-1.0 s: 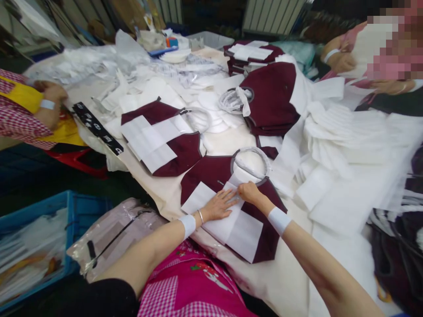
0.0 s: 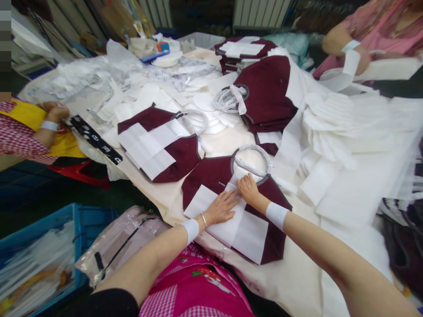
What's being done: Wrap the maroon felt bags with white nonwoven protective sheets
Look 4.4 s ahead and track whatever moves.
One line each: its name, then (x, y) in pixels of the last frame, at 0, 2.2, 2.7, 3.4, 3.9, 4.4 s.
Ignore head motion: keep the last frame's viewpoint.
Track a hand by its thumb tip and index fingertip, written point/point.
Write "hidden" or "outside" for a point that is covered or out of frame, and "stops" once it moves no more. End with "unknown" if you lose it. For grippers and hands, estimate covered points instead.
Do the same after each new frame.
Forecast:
piece of clear tape: hidden hidden outside (249, 205) (227, 186) (225, 189)

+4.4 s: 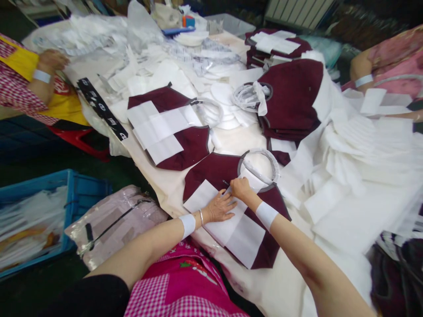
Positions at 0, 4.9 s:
maroon felt bag with white wrapping: (235, 208) (167, 137)
white nonwoven strip: (231, 211) (153, 125)
left hand: (234, 215)/(238, 204) (134, 113)/(126, 103)
right hand: (232, 188)/(232, 186) (212, 147)/(213, 148)

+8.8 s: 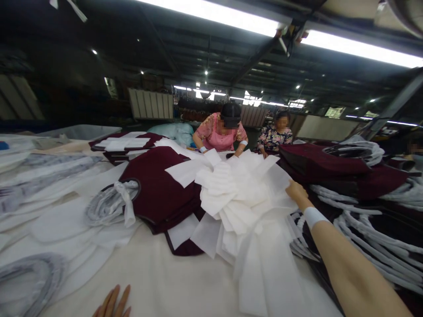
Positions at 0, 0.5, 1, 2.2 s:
maroon felt bag with ring handles: (159, 185) (159, 185) (159, 185) (170, 184)

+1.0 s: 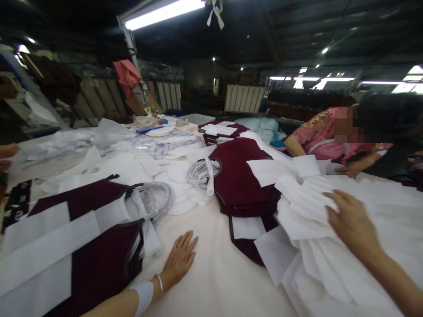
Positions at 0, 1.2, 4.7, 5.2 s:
maroon felt bag with ring handles: (243, 174) (243, 176) outside outside
left hand: (191, 251)/(198, 238) (188, 249)/(197, 237) outside outside

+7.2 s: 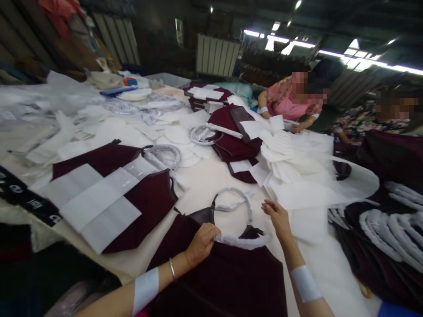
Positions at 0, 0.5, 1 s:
maroon felt bag with ring handles: (221, 273) (212, 224) (215, 233)
right hand: (266, 204)/(264, 201) (236, 193)/(236, 184) (239, 183)/(238, 186)

